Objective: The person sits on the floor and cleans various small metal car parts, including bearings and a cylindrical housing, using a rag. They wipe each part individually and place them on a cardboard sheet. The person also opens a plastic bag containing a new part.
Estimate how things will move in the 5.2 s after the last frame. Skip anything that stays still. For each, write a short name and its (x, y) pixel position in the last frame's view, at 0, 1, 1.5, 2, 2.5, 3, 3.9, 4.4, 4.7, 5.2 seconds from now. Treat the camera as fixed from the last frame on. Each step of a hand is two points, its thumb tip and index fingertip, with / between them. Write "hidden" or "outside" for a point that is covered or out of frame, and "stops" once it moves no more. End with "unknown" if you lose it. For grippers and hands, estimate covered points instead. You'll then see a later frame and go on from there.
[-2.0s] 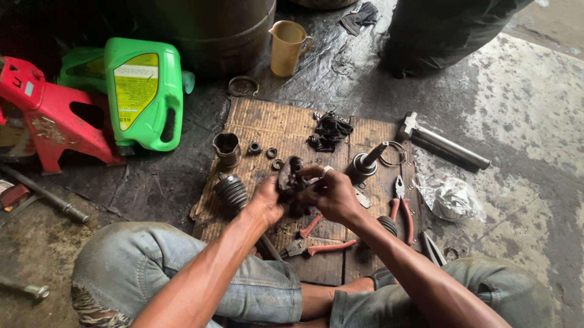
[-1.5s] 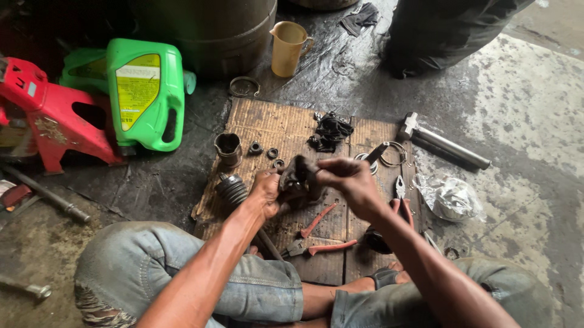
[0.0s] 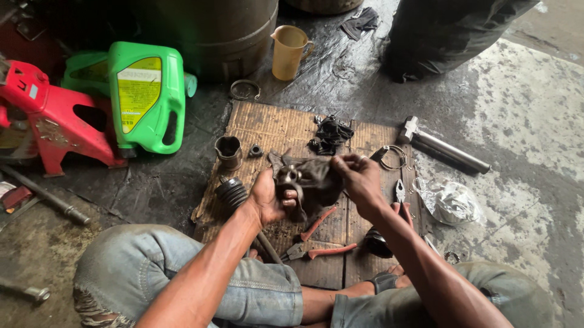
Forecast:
dark greasy rag: (313, 182) (307, 199) (317, 180) (313, 195) (318, 172) (306, 187) (312, 176) (305, 189) (305, 192) (309, 199)
metal tripod joint with roller bearings: (290, 175) (290, 179) (290, 181) (302, 186) (291, 180) (298, 188) (290, 165) hidden hidden hidden
left hand: (285, 169)/(294, 175) (295, 174)/(318, 186) (284, 168)/(301, 170) (300, 177)/(317, 186) (282, 168)/(298, 173) (292, 170)/(301, 176) (283, 164)/(288, 167) (297, 175)/(309, 186) (295, 174)/(312, 192) (303, 183)/(317, 202)
right hand: (335, 160)/(332, 161) (307, 182)/(305, 173) (331, 164)/(327, 152) (316, 180)/(312, 170) (333, 163)/(328, 149) (309, 192)/(305, 167) (326, 174)/(322, 159) (312, 198)/(301, 173) (310, 196)/(303, 167) (314, 198)/(305, 183)

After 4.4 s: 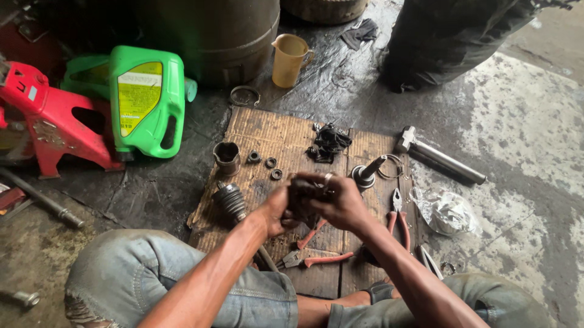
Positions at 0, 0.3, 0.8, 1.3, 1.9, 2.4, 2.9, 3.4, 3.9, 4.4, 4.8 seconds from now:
dark greasy rag: (306, 196) (306, 198) (309, 206) (318, 188) (312, 193) (311, 194) (319, 188) (324, 181) (320, 179) (312, 185) (317, 196)
metal tripod joint with roller bearings: hidden hidden hidden hidden hidden hidden hidden (293, 175) (290, 170) (300, 178) (308, 184)
left hand: (298, 181)/(309, 193) (295, 180)/(312, 199) (304, 190)/(317, 209) (304, 186)/(319, 192) (306, 187)/(315, 185) (310, 190)/(319, 185) (312, 194)/(317, 187) (286, 166)/(294, 173) (290, 170)/(294, 166) (306, 191)/(308, 180) (308, 186)/(313, 188)
right hand: (312, 205)/(302, 179) (310, 203)/(304, 174) (314, 205)/(306, 189) (332, 182)/(325, 165) (322, 193)/(315, 173) (327, 191)/(323, 183) (329, 180)/(328, 172) (347, 163)/(341, 177) (340, 194)/(331, 169) (318, 197)/(313, 166) (325, 195)/(319, 189)

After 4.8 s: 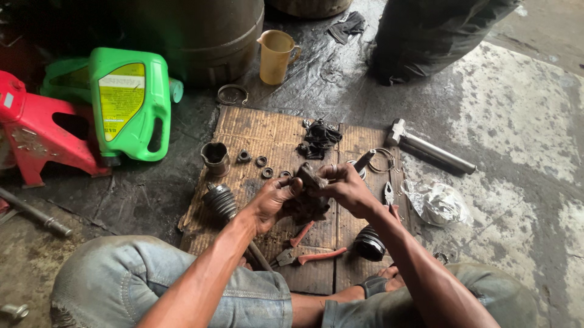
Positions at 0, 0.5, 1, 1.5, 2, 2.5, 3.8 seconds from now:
dark greasy rag: (308, 193) (314, 188) (307, 192) (308, 180) (301, 184) (304, 178) (313, 180)
metal tripod joint with roller bearings: (299, 182) (309, 190) (301, 182) (306, 180) (300, 187) (313, 173) (295, 180)
left hand: (299, 184)/(305, 186) (298, 192)/(308, 179) (299, 182)/(295, 187) (296, 187)/(297, 177) (282, 189)/(284, 178) (277, 169)/(283, 167) (290, 170)/(292, 176)
right hand: (317, 192)/(311, 187) (323, 187)/(319, 168) (312, 190)/(307, 179) (316, 191)/(313, 164) (305, 199)/(301, 174) (317, 181)/(319, 159) (332, 171)/(327, 158)

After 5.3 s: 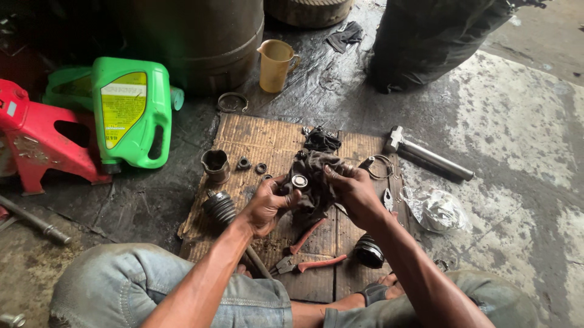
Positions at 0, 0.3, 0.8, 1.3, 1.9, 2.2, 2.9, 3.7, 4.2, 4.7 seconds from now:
dark greasy rag: (316, 182) (305, 188) (316, 203) (314, 192) (310, 207) (302, 211) (310, 189) (307, 190) (323, 192) (307, 205)
metal tripod joint with roller bearings: (298, 182) (303, 192) (310, 207) (301, 197) (299, 202) hidden hidden hidden (302, 197) hidden
left hand: (299, 195)/(304, 180) (304, 206)/(304, 189) (312, 223)/(308, 207) (305, 214)/(304, 198) (302, 216)/(303, 211) (297, 224)/(298, 216) (291, 212)/(299, 202) (302, 218)/(303, 203) (305, 213)/(303, 191) (310, 215)/(303, 197)
right hand: (328, 171)/(321, 172) (307, 202)/(307, 185) (307, 196)/(310, 192) (318, 197)/(316, 193) (317, 198)/(316, 195) (309, 205)/(308, 202) (324, 207)/(324, 167) (309, 195)/(313, 177) (327, 176)/(328, 161) (302, 197)/(306, 169)

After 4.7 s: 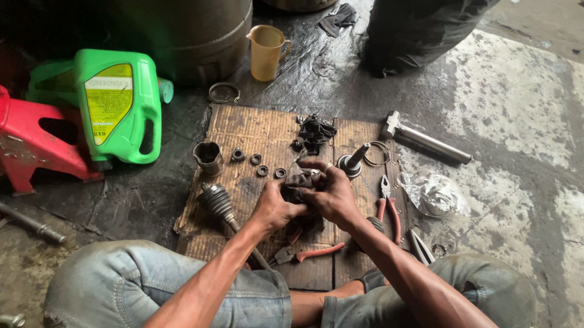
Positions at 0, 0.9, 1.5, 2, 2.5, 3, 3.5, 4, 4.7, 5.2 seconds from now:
dark greasy rag: (303, 199) (295, 187) (298, 201) (296, 201) (297, 198) (300, 199) (299, 202) (301, 203) (302, 201) (292, 207)
left hand: (306, 209)/(299, 190) (274, 161)/(293, 170) (290, 174)/(302, 176) (285, 170)/(303, 175) (284, 173)/(297, 177) (287, 176)/(303, 179) (279, 167)/(290, 170) (295, 168)/(307, 177) (288, 166)/(301, 177) (274, 168)/(291, 175)
right hand: (297, 191)/(300, 162) (304, 195)/(313, 139) (302, 181)/(312, 149) (294, 192)/(292, 156) (299, 193)/(306, 148) (304, 188)/(308, 149) (296, 193)/(305, 154) (302, 188)/(311, 154) (302, 190)/(309, 156) (306, 187)/(318, 156)

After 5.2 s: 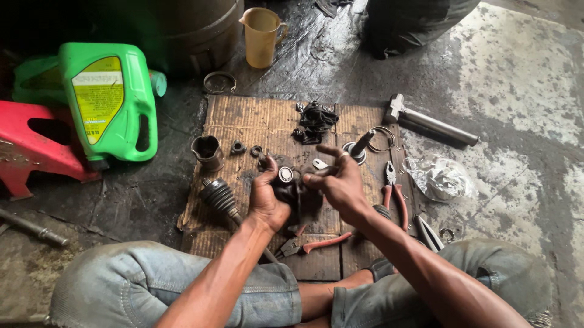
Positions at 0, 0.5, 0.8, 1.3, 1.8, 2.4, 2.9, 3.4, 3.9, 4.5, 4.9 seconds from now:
dark greasy rag: (294, 199) (302, 200) (298, 206) (296, 212) (299, 194) (290, 199) (291, 195) (301, 202) (299, 195) (303, 180) (306, 195)
metal tripod joint with roller bearings: (286, 177) (301, 182) (299, 190) (293, 187) (287, 184) (286, 184) (284, 184) (285, 183) (285, 181) (292, 175) (297, 171)
left hand: (273, 159)/(291, 166) (292, 161)/(305, 168) (302, 174)/(310, 184) (298, 174)/(301, 200) (265, 158)/(285, 171) (289, 170)/(303, 178) (266, 161)/(294, 177) (278, 159)/(291, 182) (261, 158)/(281, 174) (276, 156)/(287, 160) (293, 189)/(294, 157)
right hand: (307, 177)/(318, 146) (305, 180)/(316, 151) (304, 186)/(311, 154) (299, 195)/(299, 176) (305, 184)/(307, 161) (303, 199)/(296, 193) (306, 192)/(292, 169) (305, 182)/(316, 163) (304, 182)/(314, 158) (331, 168)/(326, 160) (309, 164)/(302, 154)

